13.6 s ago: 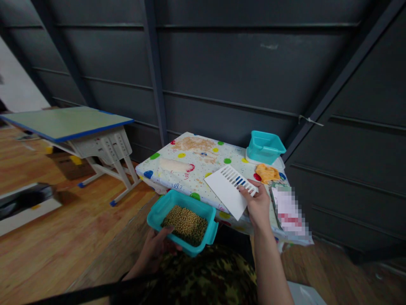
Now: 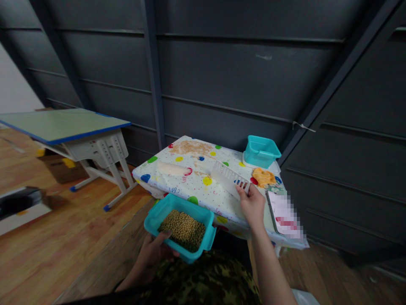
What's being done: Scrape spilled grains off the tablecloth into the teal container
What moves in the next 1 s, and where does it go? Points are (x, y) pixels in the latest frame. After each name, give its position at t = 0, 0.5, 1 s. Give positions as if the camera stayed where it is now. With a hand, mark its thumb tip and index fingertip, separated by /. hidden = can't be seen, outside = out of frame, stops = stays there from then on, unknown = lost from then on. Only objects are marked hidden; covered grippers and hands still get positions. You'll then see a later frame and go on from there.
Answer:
white slotted plastic scraper: (230, 180) (224, 179) (220, 177)
right hand: (238, 184)/(241, 193) (233, 183)/(237, 193) (229, 183)/(234, 191)

